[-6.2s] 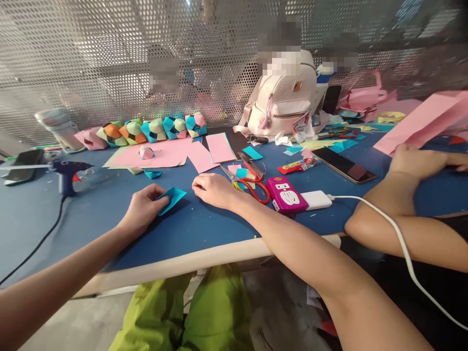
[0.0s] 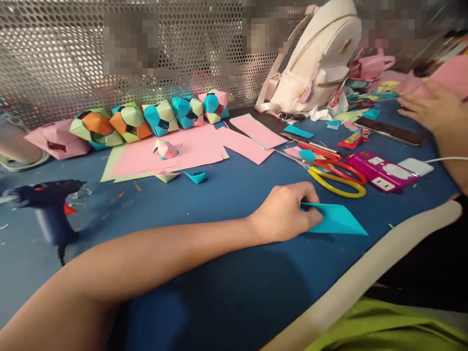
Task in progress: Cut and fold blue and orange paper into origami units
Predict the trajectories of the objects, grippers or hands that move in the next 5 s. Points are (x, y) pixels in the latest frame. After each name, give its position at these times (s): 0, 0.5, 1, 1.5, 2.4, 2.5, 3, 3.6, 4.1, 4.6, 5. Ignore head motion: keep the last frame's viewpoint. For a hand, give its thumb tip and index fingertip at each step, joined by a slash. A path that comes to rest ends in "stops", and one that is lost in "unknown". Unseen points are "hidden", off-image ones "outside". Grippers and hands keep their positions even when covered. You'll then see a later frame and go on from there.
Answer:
blue folded origami paper: (334, 219) (307, 197) (280, 175) (274, 171) (278, 175) (276, 176) (275, 167) (274, 164) (272, 165) (278, 169) (277, 170)
left hand: (313, 216)/(314, 213) (291, 194)/(291, 194) (273, 171)/(273, 171) (273, 163)/(271, 167) (276, 164)/(270, 169) (277, 165)/(271, 169) (275, 160)/(264, 164) (272, 163)/(259, 162) (270, 164)/(258, 161) (286, 158)/(268, 161) (290, 159)/(268, 162)

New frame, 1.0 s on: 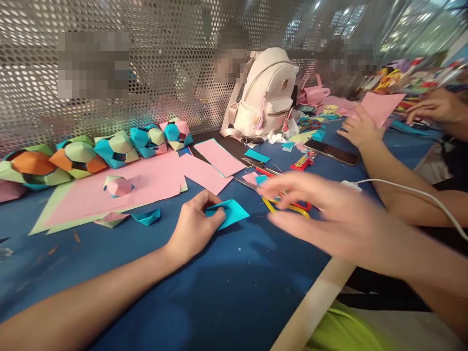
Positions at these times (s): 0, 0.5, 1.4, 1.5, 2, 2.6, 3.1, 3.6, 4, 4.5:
blue folded origami paper: (229, 214) (225, 208) (228, 212) (226, 213) (226, 203) (224, 201) (222, 203) (225, 209) (224, 210) (226, 207)
left hand: (222, 209)/(222, 209) (223, 201)/(223, 202) (225, 202)/(222, 205) (226, 203)/(223, 205) (223, 198)/(216, 200) (222, 200)/(211, 199) (221, 201)/(209, 198) (230, 198)/(217, 200) (233, 200)/(216, 202) (221, 194)/(221, 198)
right hand: (244, 200)/(240, 188) (229, 196)/(228, 205) (230, 195)/(231, 204) (230, 195)/(231, 205) (234, 193)/(233, 198) (229, 196)/(234, 194) (227, 195)/(236, 197) (229, 194)/(230, 198) (231, 200)/(225, 207) (232, 196)/(229, 200)

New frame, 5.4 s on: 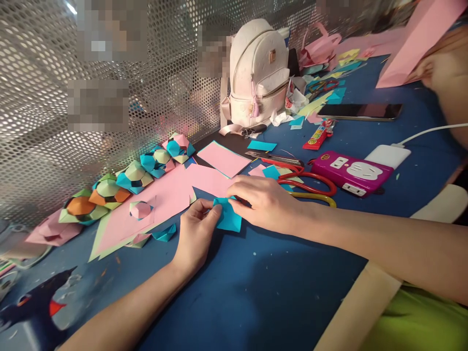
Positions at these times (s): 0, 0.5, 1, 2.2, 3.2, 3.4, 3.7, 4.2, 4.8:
left hand: (221, 204)/(219, 210) (223, 207)/(220, 212) (224, 207)/(222, 213) (223, 205)/(221, 210) (226, 208)/(223, 212) (227, 207)/(224, 210) (224, 207)/(223, 210) (228, 212)/(227, 215) (222, 205)/(219, 208)
right hand: (232, 196)/(227, 202) (231, 177)/(231, 189) (226, 205)/(230, 208) (229, 208)/(235, 208) (231, 206)/(233, 211) (230, 204)/(235, 212) (230, 206)/(240, 212) (235, 207)/(243, 216) (227, 197)/(240, 211)

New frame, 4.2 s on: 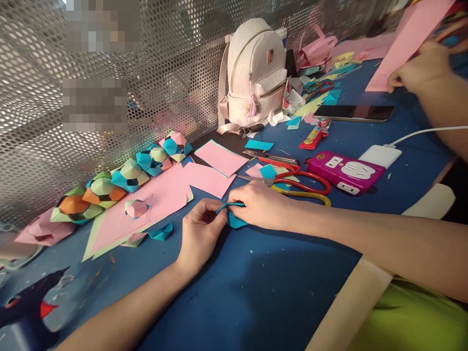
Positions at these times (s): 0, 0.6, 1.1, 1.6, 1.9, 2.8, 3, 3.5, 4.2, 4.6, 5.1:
blue folded origami paper: (233, 214) (229, 209) (229, 205) (227, 200) (227, 206) (224, 209) stops
left hand: (225, 211)/(224, 213) (219, 203)/(216, 207) (230, 209)/(223, 212) (231, 205)/(221, 205) (227, 203)/(224, 208) (228, 201)/(223, 207) (225, 202)/(220, 209) (222, 201)/(221, 207) (220, 201)/(223, 201) (218, 199)/(222, 200) (222, 201)/(223, 199)
right hand: (232, 206)/(240, 214) (224, 195)/(237, 209) (233, 201)/(231, 203) (231, 201)/(227, 200) (230, 204)/(229, 204) (228, 195)/(225, 202) (227, 200)/(223, 205) (225, 198)/(222, 199) (227, 199)/(224, 203) (227, 194)/(225, 202) (226, 194)/(227, 202)

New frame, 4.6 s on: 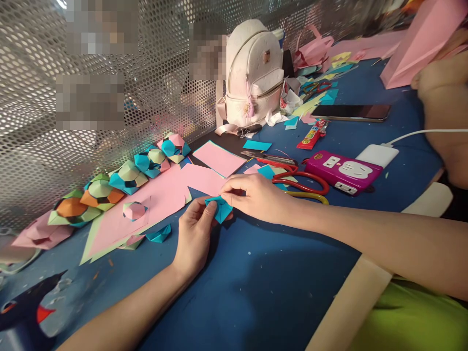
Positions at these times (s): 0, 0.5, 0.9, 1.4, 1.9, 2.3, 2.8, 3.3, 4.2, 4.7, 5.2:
right hand: (225, 195)/(223, 203) (224, 196)/(224, 203) (222, 199)/(222, 204) (226, 198)/(224, 205) (230, 195)/(237, 202) (226, 192)/(228, 204) (224, 196)/(230, 204) (230, 203)/(232, 205) (225, 195)/(232, 208) (225, 196)/(228, 207) (222, 197)/(222, 203)

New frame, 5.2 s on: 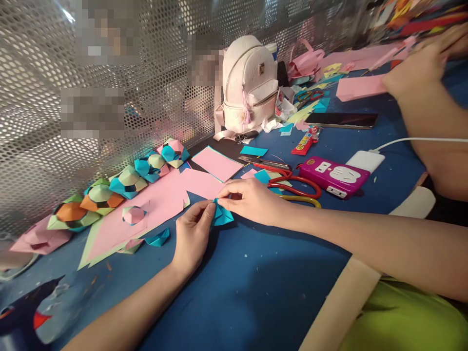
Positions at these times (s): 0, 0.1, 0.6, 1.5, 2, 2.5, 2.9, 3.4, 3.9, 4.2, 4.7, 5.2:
right hand: (220, 201)/(219, 207) (218, 202)/(217, 206) (220, 203)/(219, 207) (221, 205)/(220, 207) (222, 203)/(222, 208) (224, 199)/(226, 204) (224, 198)/(225, 203) (226, 208)/(225, 208) (223, 209)/(226, 211) (225, 209)/(225, 211) (227, 207)/(230, 209) (224, 210)/(230, 213)

